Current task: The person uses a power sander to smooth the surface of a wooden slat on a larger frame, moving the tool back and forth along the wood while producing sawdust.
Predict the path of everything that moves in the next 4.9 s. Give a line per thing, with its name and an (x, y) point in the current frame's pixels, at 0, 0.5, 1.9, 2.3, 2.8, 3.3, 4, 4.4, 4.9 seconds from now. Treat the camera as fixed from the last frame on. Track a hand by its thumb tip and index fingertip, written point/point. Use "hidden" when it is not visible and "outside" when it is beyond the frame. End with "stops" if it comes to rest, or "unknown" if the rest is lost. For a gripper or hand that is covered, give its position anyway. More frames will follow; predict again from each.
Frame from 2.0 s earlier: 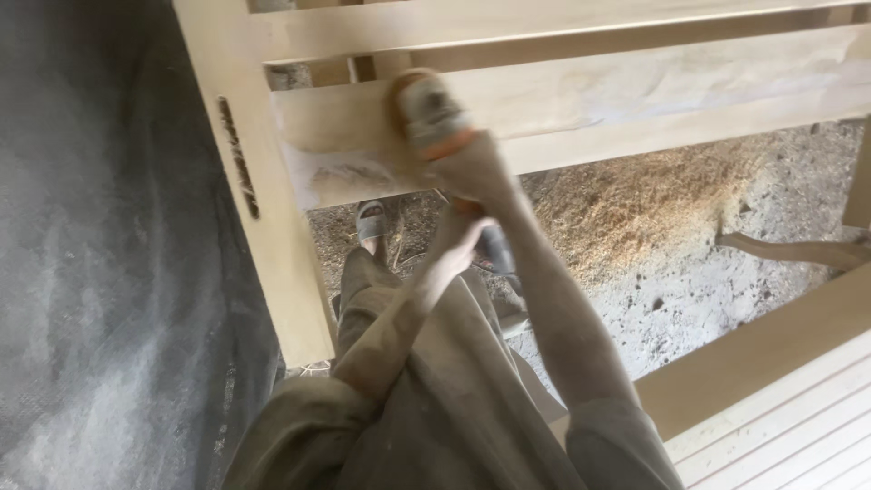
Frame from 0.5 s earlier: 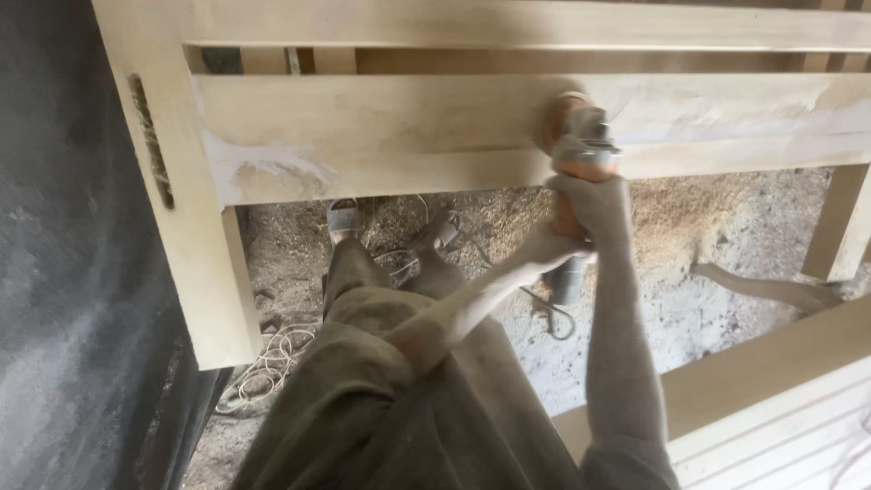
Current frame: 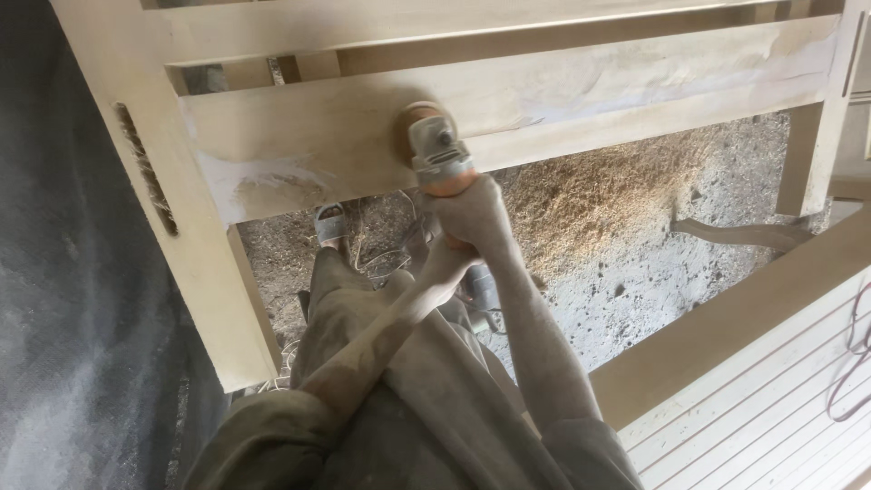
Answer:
orange and grey power sander: (449, 184) (580, 178) (645, 153) (544, 166) (460, 198) (612, 185) (502, 176) (353, 205) (370, 210)
left hand: (496, 251)/(490, 229) (596, 263)/(589, 254) (656, 235)/(646, 227) (572, 242)/(567, 236) (508, 256)/(505, 251) (639, 255)/(630, 248) (535, 250)/(528, 238) (418, 259)/(414, 242) (433, 261)/(429, 248)
right hand: (430, 204)/(443, 202) (551, 200)/(563, 192) (619, 165)/(625, 155) (517, 178)/(529, 178) (440, 215)/(451, 213) (586, 200)/(592, 192) (476, 200)/(490, 184) (333, 234)/(351, 223) (347, 236)/(364, 227)

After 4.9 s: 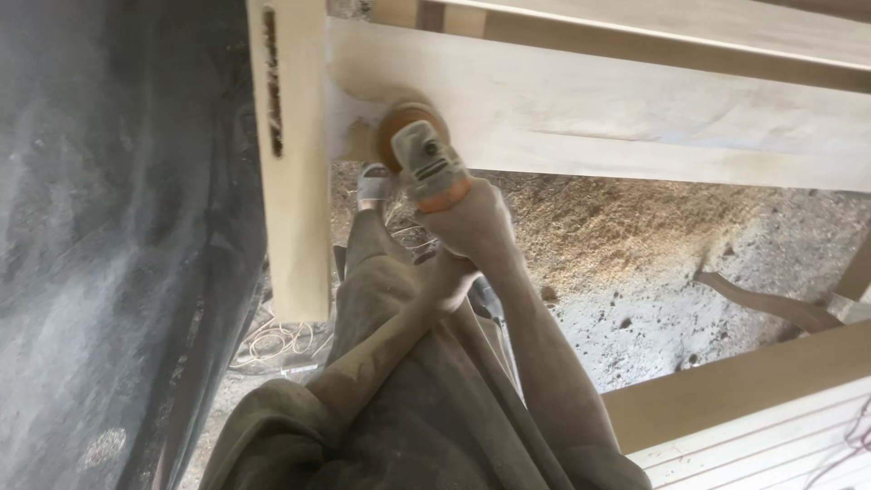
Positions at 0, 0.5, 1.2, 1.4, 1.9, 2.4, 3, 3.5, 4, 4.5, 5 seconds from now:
orange and grey power sander: (444, 192) (611, 202) (512, 194) (527, 206) (688, 205) (637, 213) (583, 232) (725, 235) (642, 227) (562, 225) (726, 236)
left hand: (496, 258)/(492, 244) (632, 279)/(623, 269) (558, 261)/(554, 251) (572, 274)/(567, 264) (701, 287)/(692, 274) (647, 288)/(640, 281) (613, 303)/(612, 293) (737, 319)/(728, 311) (655, 307)/(647, 292) (598, 292)/(596, 285) (748, 311)/(734, 300)
right hand: (420, 214)/(437, 208) (582, 219)/(599, 207) (494, 216)/(502, 211) (509, 225)/(518, 220) (657, 222)/(668, 211) (612, 217)/(614, 215) (569, 255)/(576, 248) (698, 250)/(709, 240) (619, 244)/(630, 239) (550, 243)/(558, 239) (698, 245)/(712, 239)

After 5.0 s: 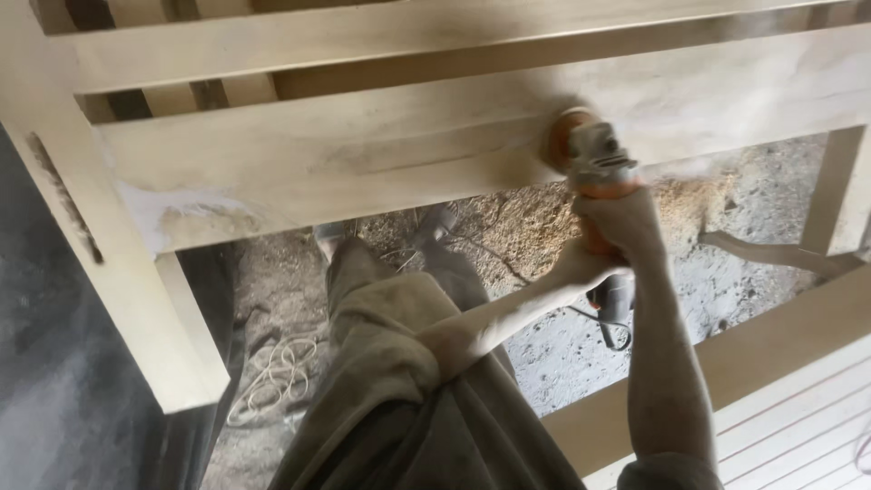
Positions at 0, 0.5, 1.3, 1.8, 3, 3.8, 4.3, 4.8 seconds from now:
orange and grey power sander: (606, 189) (588, 176) (502, 235) (653, 205) (443, 244) (694, 207) (586, 184) (423, 202)
left hand: (639, 264)/(627, 255) (604, 259)/(600, 251) (547, 294)/(543, 289) (653, 286)/(642, 279) (489, 296)/(487, 287) (703, 286)/(690, 280) (609, 263)/(603, 252) (489, 263)/(488, 249)
right hand: (578, 203)/(594, 195) (557, 185)/(564, 175) (481, 253)/(496, 243) (622, 221)/(632, 210) (422, 261)/(437, 256) (663, 220)/(668, 210) (559, 204)/(571, 193) (406, 226)/(422, 221)

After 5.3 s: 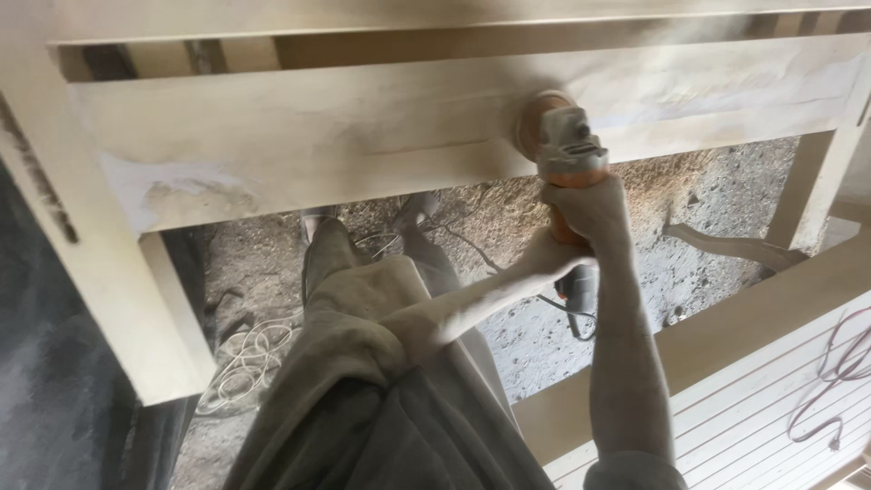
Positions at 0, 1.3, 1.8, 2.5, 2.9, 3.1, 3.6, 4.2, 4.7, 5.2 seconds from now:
orange and grey power sander: (574, 178) (504, 173) (595, 150) (458, 177) (420, 170) (440, 184) (440, 183) (394, 177) (512, 164) (551, 163)
left hand: (601, 261)/(593, 252) (549, 242)/(540, 233) (602, 237)/(592, 229) (510, 246)/(501, 234) (488, 255)/(473, 241) (490, 249)/(478, 236) (489, 253)/(477, 239) (452, 245)/(445, 233) (543, 247)/(536, 230) (573, 245)/(566, 230)
right hand: (545, 200)/(566, 187) (478, 198)/(495, 188) (566, 168)/(570, 156) (427, 200)/(447, 188) (398, 200)/(411, 186) (409, 209)/(424, 192) (412, 203)/(424, 199) (369, 205)/(386, 194) (483, 184)/(497, 180) (524, 178)/(529, 177)

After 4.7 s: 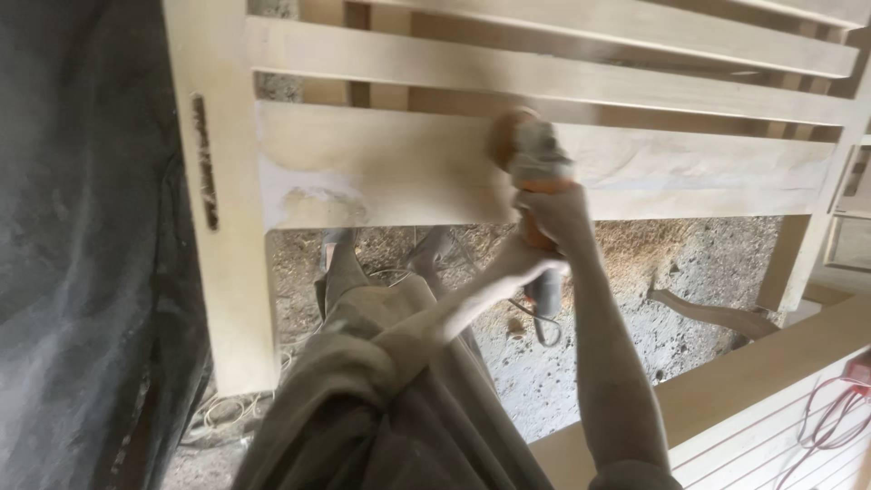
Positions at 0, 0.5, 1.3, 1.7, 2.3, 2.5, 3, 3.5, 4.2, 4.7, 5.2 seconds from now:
orange and grey power sander: (544, 186) (580, 189) (643, 201) (527, 187) (513, 194) (526, 185) (542, 204) (431, 190) (631, 215) (491, 194) (592, 217)
left hand: (567, 266)/(561, 250) (595, 267)/(589, 253) (641, 274)/(630, 266) (558, 260)/(553, 243) (554, 263)/(547, 259) (560, 268)/(553, 264) (569, 274)/(562, 267) (483, 258)/(486, 250) (634, 294)/(630, 284) (521, 273)/(522, 264) (611, 290)/(603, 284)
right hand: (516, 201)/(528, 200) (554, 200)/(557, 201) (618, 211)/(620, 201) (503, 203)/(512, 200) (492, 204)/(501, 207) (501, 201)/(506, 198) (513, 215)/(526, 210) (416, 202)/(427, 211) (605, 220)/(616, 216) (469, 210)/(480, 214) (568, 229)/(581, 227)

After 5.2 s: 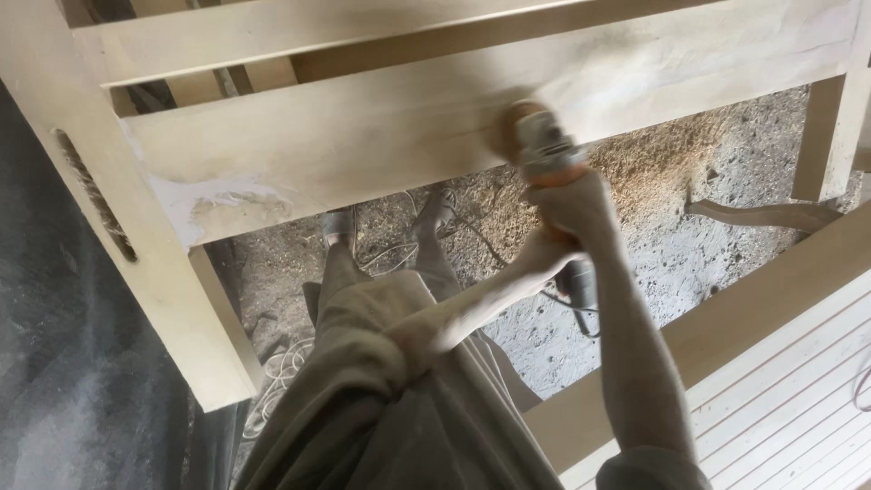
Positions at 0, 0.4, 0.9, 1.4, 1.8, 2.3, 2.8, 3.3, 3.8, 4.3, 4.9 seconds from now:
orange and grey power sander: (558, 176) (578, 174) (431, 184) (632, 136) (510, 147) (535, 145) (735, 136) (583, 146) (550, 140) (642, 138) (731, 146)
left hand: (596, 250)/(588, 244) (597, 257)/(593, 248) (490, 240)/(495, 242) (635, 229)/(630, 220) (537, 225)/(535, 211) (568, 211)/(568, 197) (713, 225)/(709, 221) (601, 219)/(600, 210) (581, 209)/(576, 186) (662, 222)/(662, 204) (716, 230)/(712, 221)
right hand: (533, 198)/(550, 190) (547, 185)/(558, 179) (419, 204)/(433, 203) (601, 150)/(617, 136) (492, 165)/(493, 161) (529, 170)/(537, 169) (705, 145)/(711, 140) (575, 154)/(578, 150) (549, 151)/(559, 151) (626, 153)/(638, 154) (700, 154)/(706, 149)

